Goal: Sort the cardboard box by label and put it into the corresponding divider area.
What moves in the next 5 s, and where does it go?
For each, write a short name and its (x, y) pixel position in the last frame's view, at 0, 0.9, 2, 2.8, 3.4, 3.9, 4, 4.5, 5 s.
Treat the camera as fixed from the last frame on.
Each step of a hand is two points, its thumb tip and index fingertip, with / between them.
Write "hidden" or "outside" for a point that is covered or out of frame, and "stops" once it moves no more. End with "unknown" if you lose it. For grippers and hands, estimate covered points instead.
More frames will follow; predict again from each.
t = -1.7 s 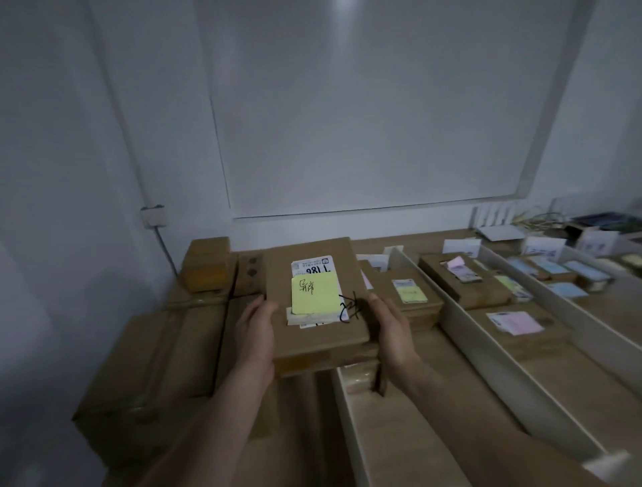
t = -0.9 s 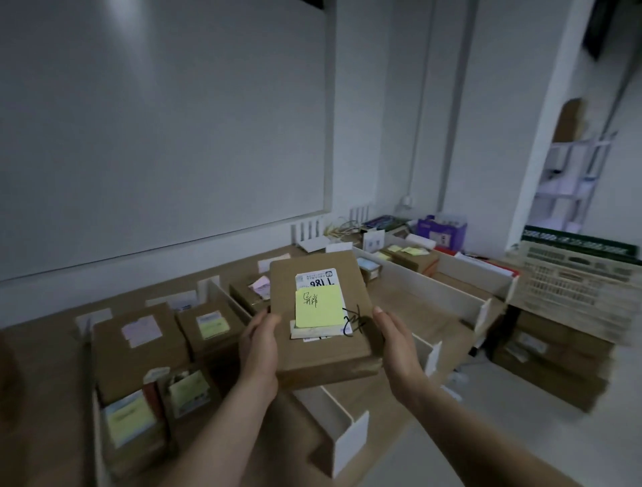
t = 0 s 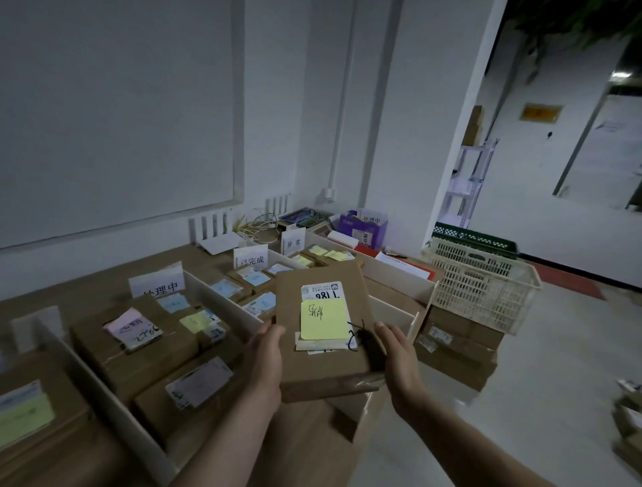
small flat cardboard box with yellow note and 1186 label: (326, 327) (435, 268) (406, 249) (394, 274) (384, 283) (384, 280) (384, 280) (405, 265) (415, 264)
left hand: (283, 328)/(296, 324) (409, 267)/(409, 261) (391, 247)/(390, 250) (387, 272)/(378, 277) (382, 282)/(365, 290) (386, 275)/(370, 279) (387, 275)/(372, 279) (386, 262)/(375, 262) (383, 262)/(372, 265)
right hand: (376, 324)/(363, 329) (462, 265)/(451, 272) (412, 241)/(411, 248) (390, 265)/(387, 277) (384, 276)/(382, 280) (383, 275)/(381, 281) (383, 274)/(380, 282) (391, 255)/(390, 261) (398, 246)/(397, 255)

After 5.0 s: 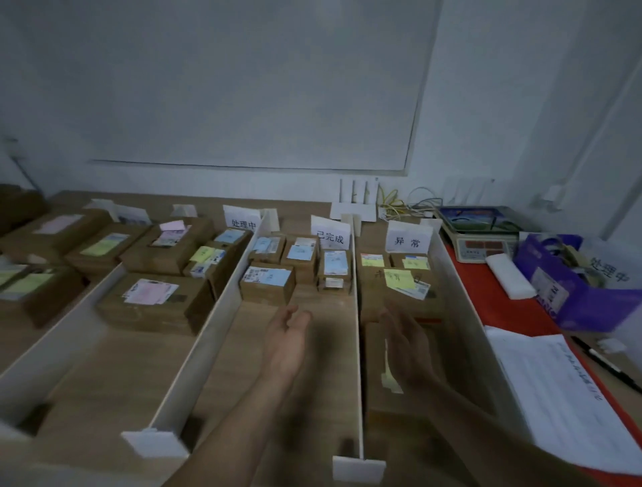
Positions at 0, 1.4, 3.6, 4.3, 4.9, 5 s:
left hand: (305, 309)/(300, 302) outside outside outside outside outside
right hand: (380, 308)/(375, 325) outside outside outside outside outside

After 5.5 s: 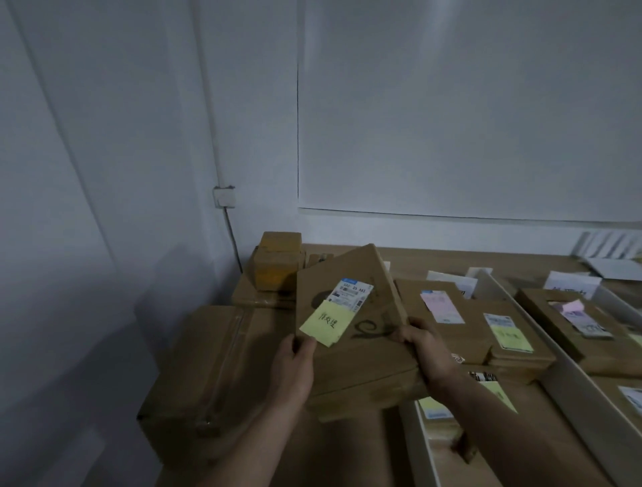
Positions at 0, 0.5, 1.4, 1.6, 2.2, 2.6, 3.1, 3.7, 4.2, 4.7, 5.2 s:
wide flat cardboard box with yellow note and black swirl print: (353, 329) (290, 348) (280, 350) (295, 342) (426, 357) (540, 401) outside outside outside (573, 479) outside
left hand: (310, 334)/(308, 330) (236, 350)/(242, 349) (223, 339)/(228, 340) (240, 330)/(243, 329) (382, 343)/(373, 336) (519, 396)/(497, 389) (586, 463)/(553, 458) outside outside outside outside
right hand: (388, 337)/(394, 323) (324, 339)/(318, 353) (325, 328)/(307, 343) (342, 325)/(327, 336) (510, 356)/(478, 358) outside/(618, 406) outside outside outside (631, 423)/(615, 416) (589, 431)/(589, 438)

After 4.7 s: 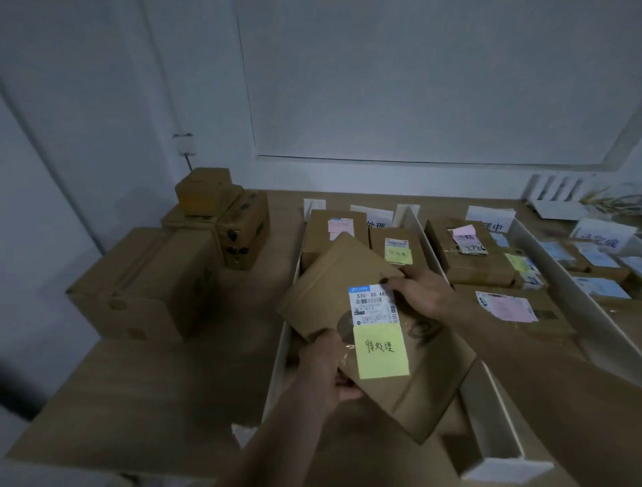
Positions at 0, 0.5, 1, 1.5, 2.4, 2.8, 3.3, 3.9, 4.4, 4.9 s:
wide flat cardboard box with yellow note and black swirl print: (376, 336) (378, 351) (369, 370) (357, 379) (351, 376) (350, 376) (351, 375) (340, 342) stops
left hand: (346, 338)/(351, 346) (365, 369)/(367, 372) (366, 394)/(365, 390) (353, 398)/(354, 398) (349, 392)/(353, 389) (349, 388)/(354, 385) (341, 383)/(352, 386) (253, 306)/(254, 308) (151, 294)/(159, 300) (100, 255)/(104, 268)
right hand: (385, 280)/(387, 280) (368, 291)/(373, 300) (356, 314)/(365, 316) (346, 334)/(344, 321) (340, 345)/(338, 333) (345, 341)/(341, 323) (348, 334)/(345, 313) (319, 290)/(334, 262) (229, 270)/(258, 247) (183, 240)/(205, 231)

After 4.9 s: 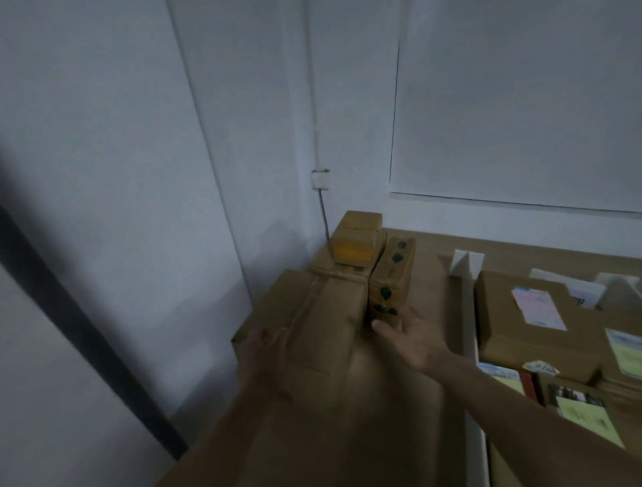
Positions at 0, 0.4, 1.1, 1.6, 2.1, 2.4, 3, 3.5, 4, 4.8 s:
large taped cardboard box with green characters and pink note: (301, 336) (304, 334) (322, 358) (326, 361) (315, 351) (332, 350) (348, 350) (335, 362) (338, 368) (408, 324)
left hand: (286, 325)/(283, 336) (261, 310)/(248, 315) (257, 321)/(254, 339) (278, 307)/(269, 325) (289, 311)/(281, 320) (297, 307)/(305, 318) (329, 344)/(335, 335) (311, 359)/(290, 329) (296, 334)/(282, 334) (341, 250)/(346, 270)
right hand: (373, 319)/(387, 303) (337, 319)/(348, 315) (338, 323)/(353, 344) (353, 337)/(372, 357) (350, 309)/(355, 333) (349, 322)/(343, 333) (382, 313)/(394, 328) (377, 326)/(363, 344) (357, 332)/(364, 354) (497, 309)/(482, 326)

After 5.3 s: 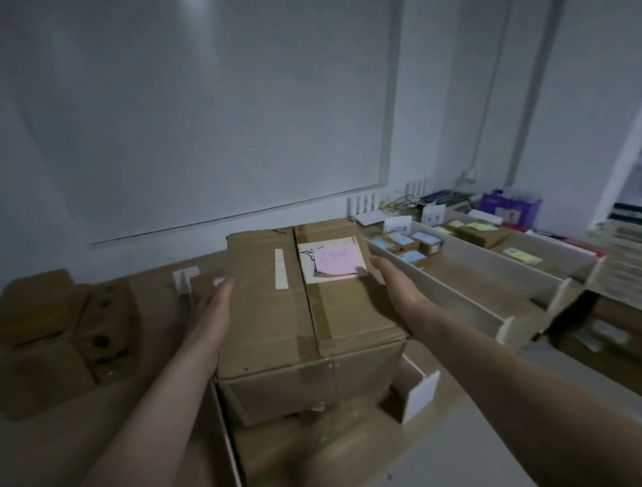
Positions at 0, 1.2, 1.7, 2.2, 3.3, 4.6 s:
large taped cardboard box with green characters and pink note: (306, 313) (537, 231) (539, 217) (505, 241) (486, 263) (480, 258)
left hand: (231, 266)/(242, 289) (500, 200)/(487, 218) (491, 204)/(497, 213) (476, 224)/(450, 246) (470, 268)/(454, 269) (473, 255)/(450, 250)
right hand: (369, 253)/(365, 269) (583, 203)/(570, 219) (564, 191)/(563, 199) (522, 222)/(519, 230) (502, 243)/(487, 251) (491, 251)/(481, 238)

